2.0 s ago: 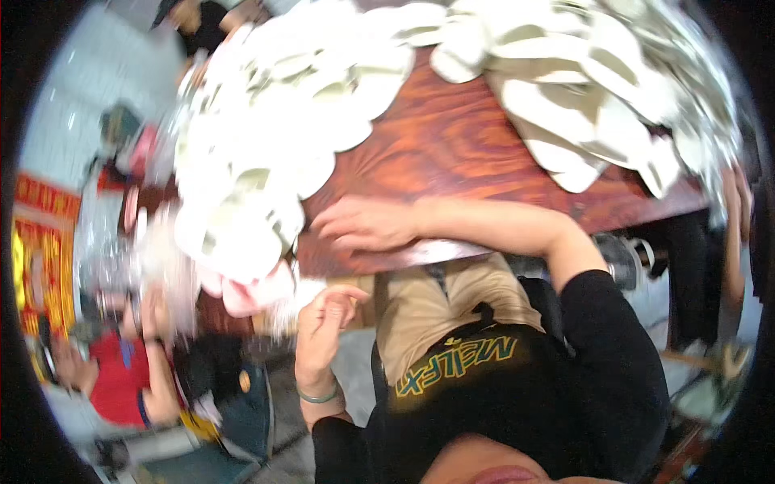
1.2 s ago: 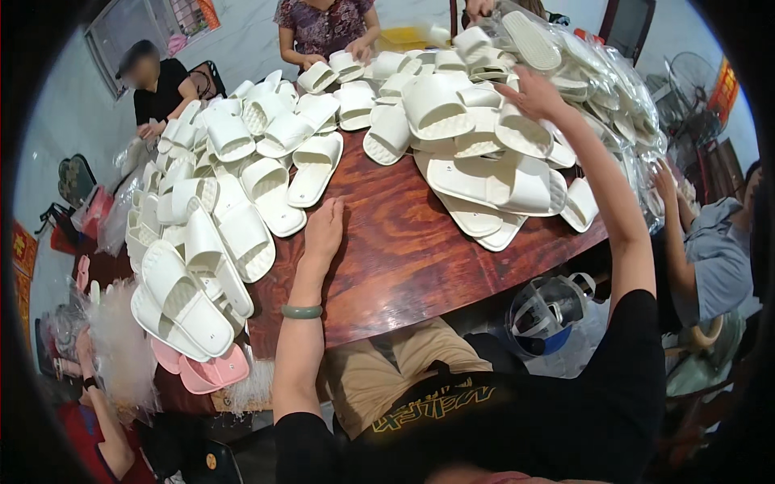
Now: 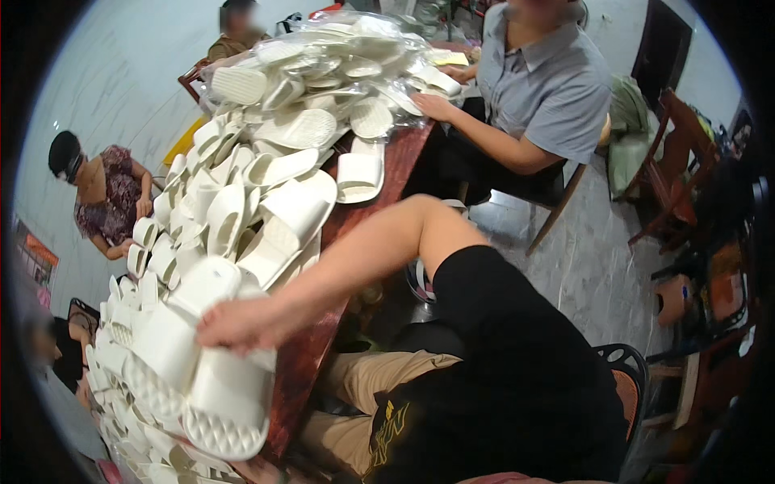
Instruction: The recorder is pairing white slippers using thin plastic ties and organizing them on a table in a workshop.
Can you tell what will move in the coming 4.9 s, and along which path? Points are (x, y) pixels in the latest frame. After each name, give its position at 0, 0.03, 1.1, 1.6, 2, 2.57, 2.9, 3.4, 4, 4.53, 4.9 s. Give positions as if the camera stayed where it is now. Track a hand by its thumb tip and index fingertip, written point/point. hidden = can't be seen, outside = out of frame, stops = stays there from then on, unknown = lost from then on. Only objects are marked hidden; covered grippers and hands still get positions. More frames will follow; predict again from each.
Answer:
white slide slipper: (232, 385) (240, 392) (270, 385) (270, 385) (270, 385) (270, 385) (270, 385) (270, 385) (270, 385) (270, 385) (272, 395)
white slide slipper: (179, 339) (190, 338) (239, 341) (239, 341) (239, 341) (239, 341) (239, 341) (239, 341) (239, 341) (239, 341) (244, 351)
white slide slipper: hidden hidden hidden hidden (215, 305) (215, 305) (215, 305) (215, 305) (186, 292) (183, 315) (183, 315)
white slide slipper: hidden hidden hidden hidden hidden (156, 332) (159, 302) (157, 259) (145, 236) hidden hidden
thin plastic tie: hidden hidden hidden hidden (355, 400) (362, 274) (296, 298) (302, 305) (303, 306) (300, 301) (295, 300)
left hand: (207, 414)/(210, 408) (188, 421)/(192, 415) (234, 431)/(253, 417) (272, 471)/(288, 456) outside/(299, 472) (272, 441)/(258, 425) (168, 317)/(161, 316) (159, 278)/(154, 277) (158, 272)/(150, 266) (231, 349)/(210, 329) (236, 389)/(234, 382)
right hand: (199, 348)/(204, 352) (203, 361)/(206, 365) (298, 425)/(276, 401) (377, 371)/(373, 374) (393, 313)/(389, 315) (366, 266)/(365, 271) (300, 295)/(300, 296) (311, 311)/(308, 312) (314, 312)/(310, 313) (308, 306)/(306, 307) (305, 304)/(300, 305)

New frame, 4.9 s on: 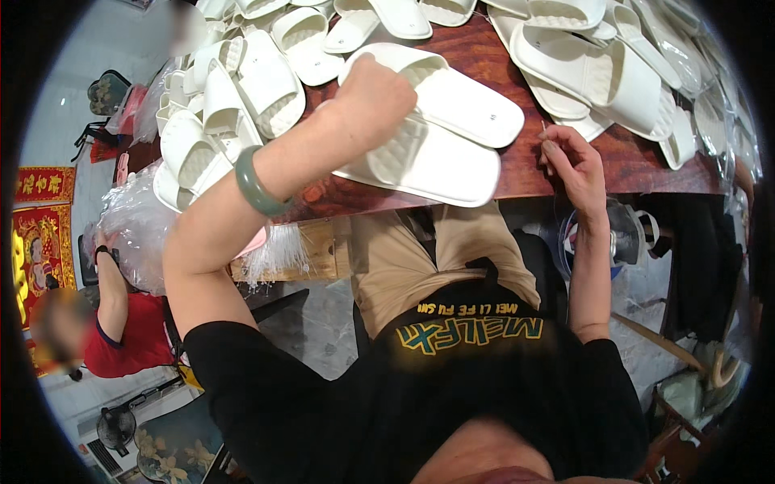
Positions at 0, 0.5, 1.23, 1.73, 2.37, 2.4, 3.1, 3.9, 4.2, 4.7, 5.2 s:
white slide slipper: (412, 157) (363, 164) (363, 164) (363, 164) (363, 164) (363, 164) (363, 164) (366, 160) (360, 152) (350, 157) (364, 158)
white slide slipper: (438, 94) (418, 92) stops
thin plastic tie: (544, 128) (444, 177) (476, 176) (500, 138) (512, 124) (511, 112) (500, 87) (499, 130) (528, 131) (476, 119) (444, 117)
left hand: (382, 111)/(388, 103) (428, 180)/(411, 172) (319, 133)/(331, 146) (316, 109)/(320, 105) (316, 114)/(321, 110) (316, 114)/(321, 110) (426, 163)/(441, 153) (418, 163)/(403, 137) (428, 171)/(408, 142) (412, 169)/(391, 137) (303, 120)/(300, 124)
right hand: (547, 143)/(539, 137) (455, 186)/(443, 175) (503, 168)/(498, 160) (510, 139)/(509, 132) (586, 30)/(573, 26) (580, 22)/(561, 16) (563, 39)/(547, 27) (511, 122)/(501, 114) (551, 117)/(541, 103) (497, 106)/(487, 94) (437, 119)/(431, 115)

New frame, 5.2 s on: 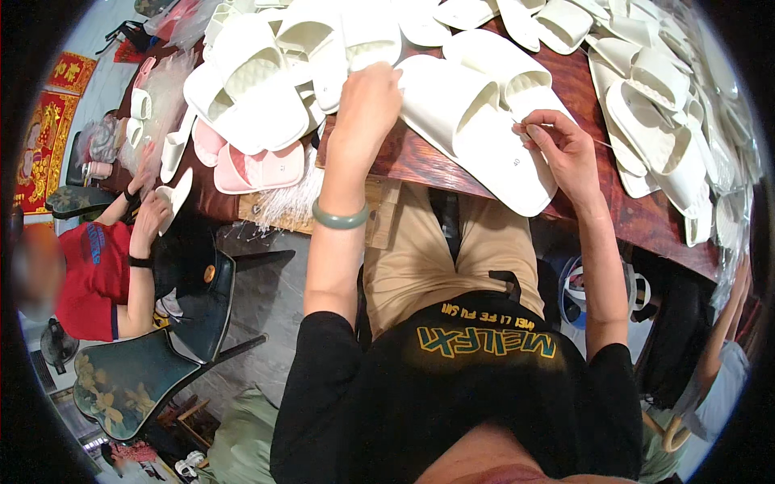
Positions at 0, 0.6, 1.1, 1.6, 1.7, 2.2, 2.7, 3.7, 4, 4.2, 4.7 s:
thin plastic tie: (539, 128) (541, 122) (534, 116) (519, 110) (509, 114) (495, 117) (484, 126) (482, 127) (501, 114) (515, 127) (532, 113)
left hand: (399, 71)/(388, 75) (445, 50)/(435, 50) (442, 46)/(432, 48) (413, 29)/(411, 43) (405, 35)/(400, 50) (431, 45)/(416, 58) (433, 61)/(426, 65) (429, 48)/(409, 61) (418, 37)/(422, 40) (420, 19)/(429, 19) (446, 15)/(451, 14)
right hand: (532, 128)/(527, 122) (538, 121)/(527, 117) (553, 103)/(541, 97) (528, 120)/(520, 112) (523, 121)/(515, 112) (513, 132)/(507, 118) (506, 149)/(496, 133) (505, 147)/(495, 132) (519, 139)/(512, 123) (544, 136)/(527, 136) (545, 112)/(553, 125)

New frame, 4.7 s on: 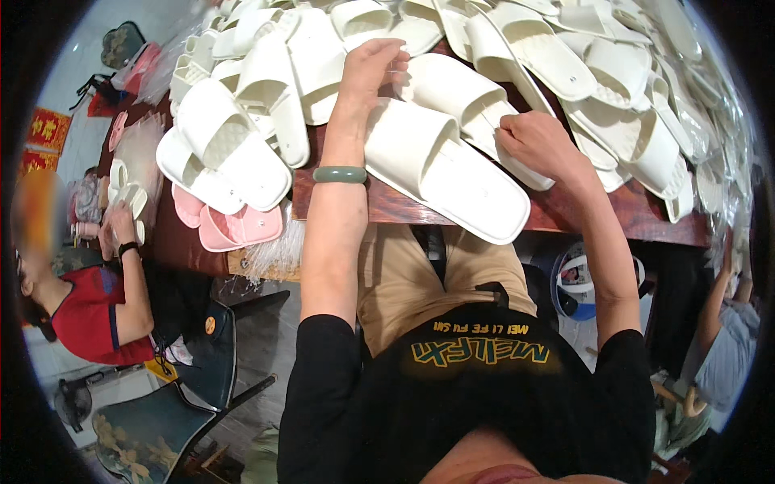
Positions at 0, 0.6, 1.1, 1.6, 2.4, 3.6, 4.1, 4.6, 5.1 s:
thin plastic tie: (494, 131) hidden hidden hidden (411, 44) (414, 56) stops
left hand: (396, 45)/(401, 42) (446, 66)/(446, 71) (436, 66)/(431, 79) (410, 32)/(415, 47) (390, 41)/(402, 50) (409, 55)/(415, 48) (407, 52)/(415, 45) (404, 55)/(420, 49) (410, 54)/(423, 46)
right hand: (506, 128)/(516, 139) (493, 97)/(495, 92) (470, 88)/(462, 83) (484, 84)/(482, 80) (434, 34)/(421, 32) (426, 53)/(423, 56) stops

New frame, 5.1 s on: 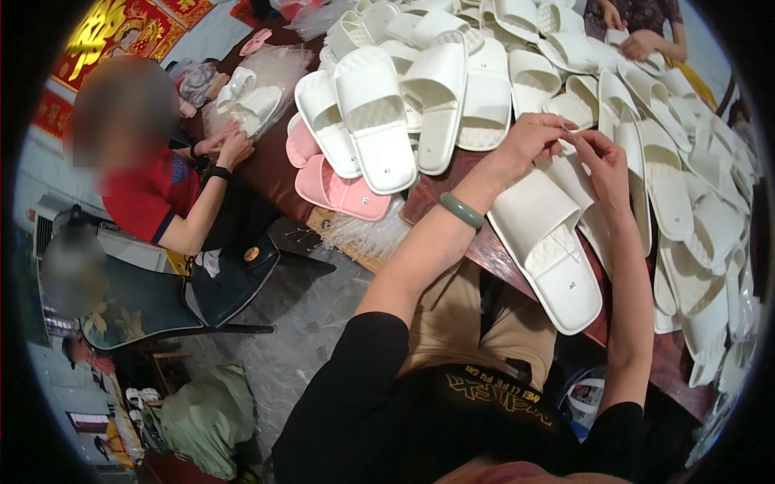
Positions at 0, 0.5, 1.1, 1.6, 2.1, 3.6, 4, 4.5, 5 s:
white slide slipper: (545, 248) (545, 248) (543, 249) (406, 99) (394, 33) hidden hidden hidden hidden
white slide slipper: (581, 200) (581, 200) (579, 199) (464, 89) (433, 35) hidden hidden hidden hidden
white slide slipper: (630, 175) (630, 175) (630, 175) (630, 175) (630, 175) (539, 257) (533, 246) stops
white slide slipper: (666, 179) (666, 179) (666, 179) (666, 179) (666, 179) (605, 232) stops
thin plastic tie: (567, 133) (551, 238) hidden hidden hidden hidden hidden hidden hidden
thin plastic tie: hidden hidden hidden hidden hidden hidden (583, 327) (583, 321) (553, 239)
left hand: (565, 134)/(577, 132) (444, 34)/(465, 27) (560, 210)/(560, 204) (423, 9)/(418, 7) (412, 24)/(408, 28) (564, 221)/(549, 188) (612, 333)/(613, 330) (538, 159)/(545, 158) (516, 152)/(510, 161)
right hand: (577, 140)/(572, 140) (577, 127)/(568, 125) (597, 120)/(579, 116) (573, 146)/(554, 144) (541, 169)/(531, 168) (637, 231)/(648, 215) (548, 337)/(554, 309) (595, 347)/(598, 336) (555, 253)/(559, 244)

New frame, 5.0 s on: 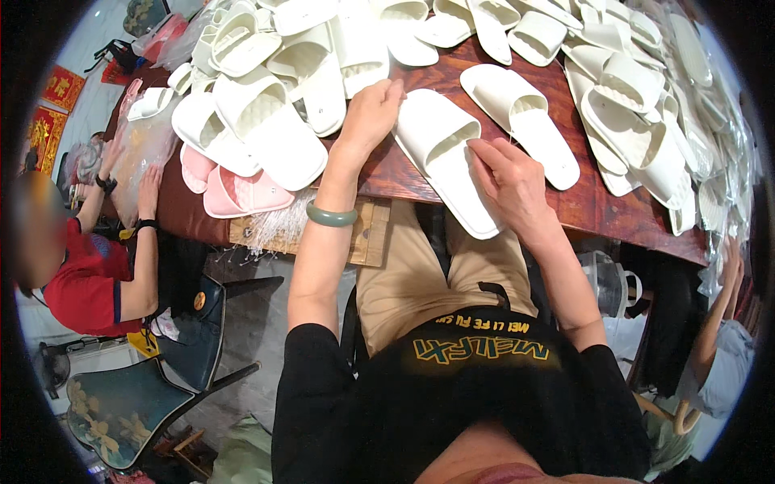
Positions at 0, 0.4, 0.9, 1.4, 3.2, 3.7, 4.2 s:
white slide slipper: (448, 162) (448, 160) (448, 165) (446, 163) (437, 176) stops
white slide slipper: (521, 125) (521, 125) (521, 125) (521, 125) (459, 128) (460, 127) (465, 126)
thin plastic tie: (470, 145) (443, 96) (450, 88) (449, 81) (479, 139) (485, 175) (475, 171)
left hand: (400, 83)/(399, 96) (415, 77)/(409, 91) (445, 92)/(432, 97) (431, 75)/(433, 75) (422, 68)/(423, 75) (408, 61)/(411, 68) (409, 68)/(411, 73)
right hand: (478, 158)/(478, 148) (467, 140)/(472, 138) (469, 140)/(474, 141) (471, 137)/(472, 135) (510, 152)/(498, 136) (514, 191)/(501, 169) (508, 214)/(494, 188)

